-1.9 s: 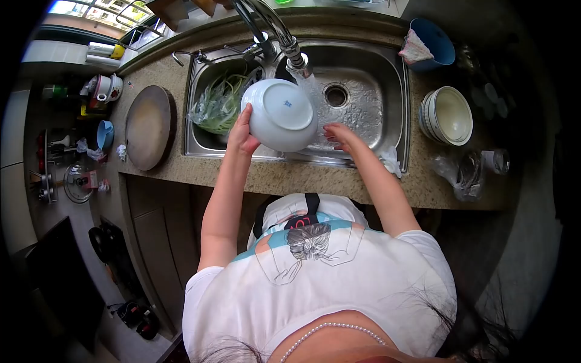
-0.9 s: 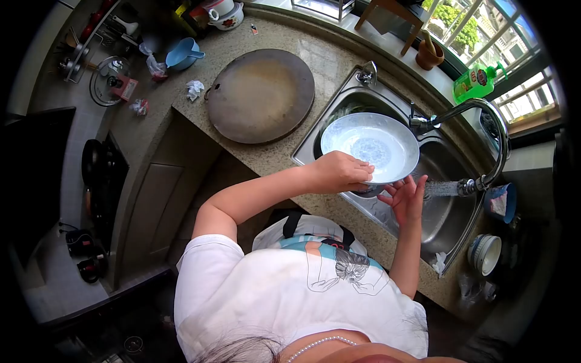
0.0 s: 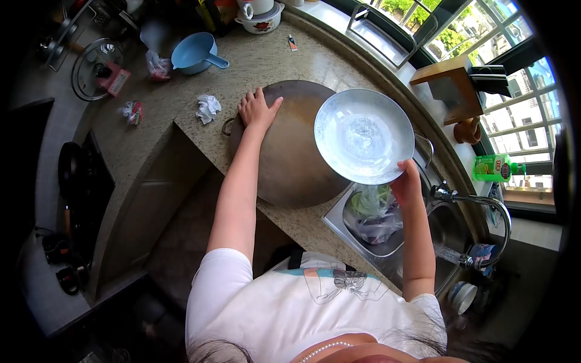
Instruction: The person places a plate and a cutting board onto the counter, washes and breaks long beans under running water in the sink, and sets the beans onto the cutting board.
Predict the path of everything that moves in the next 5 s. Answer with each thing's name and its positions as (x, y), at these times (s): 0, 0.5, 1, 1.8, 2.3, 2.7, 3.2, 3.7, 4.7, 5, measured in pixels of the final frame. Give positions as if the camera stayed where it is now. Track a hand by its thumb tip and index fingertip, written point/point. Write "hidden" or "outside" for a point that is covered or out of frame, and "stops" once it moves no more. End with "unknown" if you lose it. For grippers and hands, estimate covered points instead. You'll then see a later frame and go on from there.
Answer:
pale blue plate: (364, 136) (282, 71) (270, 66) stops
round wooden cutting board: (294, 143) (297, 161) (294, 158) (300, 159) (295, 157) (301, 157) stops
bunch of long green beans: (367, 201) (367, 201) (367, 201) (367, 201) (367, 201) (367, 201) (381, 185) (375, 186) (416, 223) (412, 227)
clear plastic bag: (365, 204) (365, 204) (365, 204) (365, 204) (365, 204) (365, 204) (365, 180) (359, 178) (385, 247) (386, 251)
left hand: (279, 101)/(258, 87) (263, 115)/(246, 108) (263, 114)/(249, 105) (268, 115)/(257, 106) (267, 116)/(256, 107) (355, 174)/(365, 159) (387, 194)/(389, 187) (387, 194)/(383, 183) (412, 224)/(415, 216) (415, 244)/(417, 227)
right hand: (402, 163)/(390, 150) (306, 78)/(303, 76) (290, 70)/(286, 68) (307, 86)/(313, 77) (390, 239)/(389, 234) (378, 210)/(389, 198) (386, 230)/(399, 222) (383, 231)/(390, 223) (412, 236)/(417, 223) (409, 235)/(410, 226)

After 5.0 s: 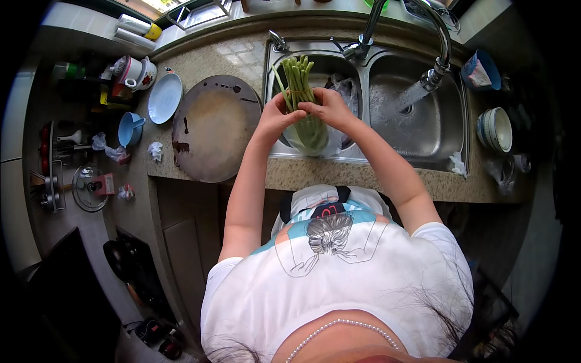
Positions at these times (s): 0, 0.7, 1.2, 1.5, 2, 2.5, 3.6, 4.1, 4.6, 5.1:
bunch of long green beans: (300, 98) (310, 105) (312, 105) (313, 106) (314, 116) (311, 116) (304, 104) (303, 114) (262, 73) (232, 73)
bunch of long green beans: hidden hidden hidden hidden (328, 105) (343, 104) (325, 104) (338, 108) (314, 96) (330, 88)
clear plastic bag: (310, 137) (319, 140) (322, 140) (322, 139) (323, 144) (323, 143) (320, 147) (320, 147) (299, 136) (299, 125)
left hand: (299, 108)/(299, 93) (311, 115)/(309, 103) (315, 114)/(312, 103) (316, 116)/(315, 109) (319, 129)/(318, 130) (314, 138)/(313, 138) (320, 112)/(317, 105) (312, 130)/(313, 130) (257, 57)/(264, 61) (222, 55)/(227, 63)
right hand: (302, 106)/(304, 99) (314, 106)/(312, 104) (315, 102)/(313, 101) (316, 105)/(316, 101) (321, 98)/(325, 99) (340, 90)/(340, 93) (322, 95)/(317, 94) (335, 89)/(335, 92) (309, 92)/(312, 84) (332, 72)/(337, 71)

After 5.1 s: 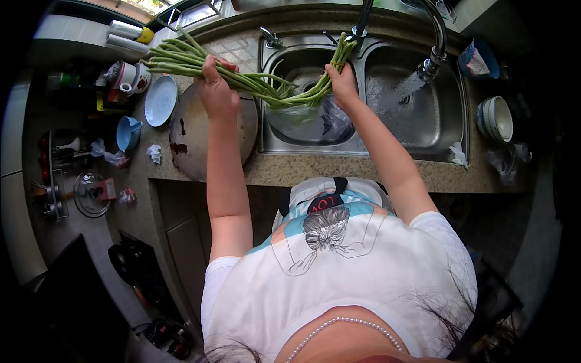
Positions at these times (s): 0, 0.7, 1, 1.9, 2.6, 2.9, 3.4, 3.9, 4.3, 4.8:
bunch of long green beans: (222, 74) (205, 92) (192, 102) (143, 163) (164, 120) (263, 29) (425, 106) (421, 120) (439, 105) (411, 112)
bunch of long green beans: (325, 82) (323, 93) (323, 96) (312, 89) (303, 109) stops
left hand: (211, 56)/(217, 64) (174, 79)/(182, 83) (151, 97)/(159, 101) (67, 173)/(72, 171) (107, 92)/(135, 77) unknown
right hand: (326, 66)/(331, 65) (343, 70)/(336, 74) (348, 72)/(341, 76) (317, 66)/(320, 61) (332, 112)/(330, 109) (382, 130)/(378, 125) (415, 146)/(411, 141) (448, 144)/(443, 139) (454, 122)/(448, 119) (437, 103)/(435, 99)

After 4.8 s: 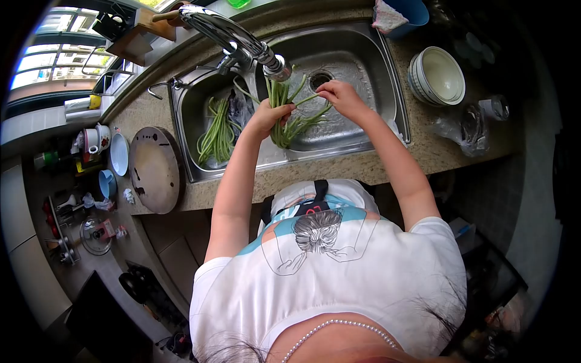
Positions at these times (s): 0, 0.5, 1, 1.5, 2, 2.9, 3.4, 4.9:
bunch of long green beans: (283, 118) (273, 130) (276, 126) (267, 122) (268, 131) (267, 141) (273, 136) (278, 132)
left hand: (294, 106)/(290, 110) (282, 125)/(278, 128) (282, 120)/(279, 124) (275, 114)/(276, 122) (276, 130)/(275, 137) (266, 139)/(266, 142) (272, 135)/(273, 144) (286, 128)/(282, 134)
right hand: (321, 92)/(318, 88) (336, 66)/(333, 68) (303, 104)/(303, 100) (285, 91)/(283, 91) (331, 92)/(332, 95) (318, 63)/(316, 66) (282, 102)/(277, 98) (293, 99)/(296, 99)

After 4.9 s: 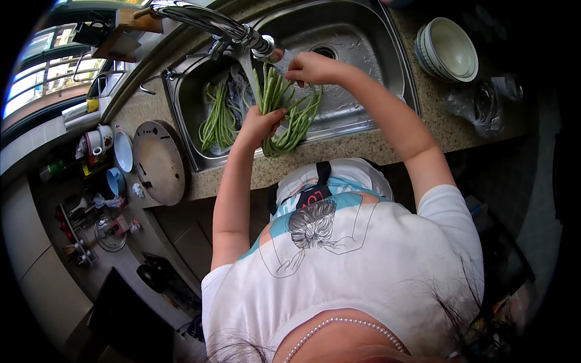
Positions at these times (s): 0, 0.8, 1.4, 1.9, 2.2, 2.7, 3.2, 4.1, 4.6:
left hand: (285, 111)/(281, 117) (280, 98)/(284, 108) (286, 101)/(287, 111) (277, 101)/(280, 111) (281, 103)/(282, 114) (281, 113)/(284, 124) (282, 119)/(285, 121) (285, 111)/(287, 120) (286, 111)/(287, 122)
right hand: (290, 80)/(293, 79) (286, 70)/(284, 72) (287, 83)/(288, 81) (291, 81)/(291, 81) (295, 85)/(295, 82) (323, 58)/(324, 51) (290, 107)/(285, 99) (283, 90)/(280, 80) (287, 89)/(287, 89)

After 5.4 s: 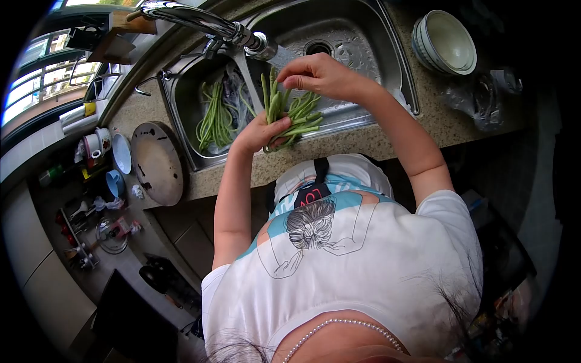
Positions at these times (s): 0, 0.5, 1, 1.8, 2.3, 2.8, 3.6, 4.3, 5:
bunch of long green beans: (282, 114) (282, 115) (278, 107) (287, 105) (287, 103) (285, 105) (291, 107) (293, 105) (295, 110)
left hand: (290, 119)/(286, 131) (290, 122)/(289, 128) (294, 109)/(293, 121) (296, 109)/(293, 122) (294, 106)/(291, 120) (294, 107)/(291, 122) (300, 111)/(295, 122) (302, 112)/(295, 125) (306, 137)/(299, 97)
right hand: (286, 87)/(281, 80) (305, 98)/(302, 91) (294, 104)/(295, 97) (310, 49)/(308, 57) (291, 74)/(288, 70) (288, 86)/(290, 82) (296, 81)/(292, 75) (332, 46)/(330, 38) (291, 79)/(295, 83)

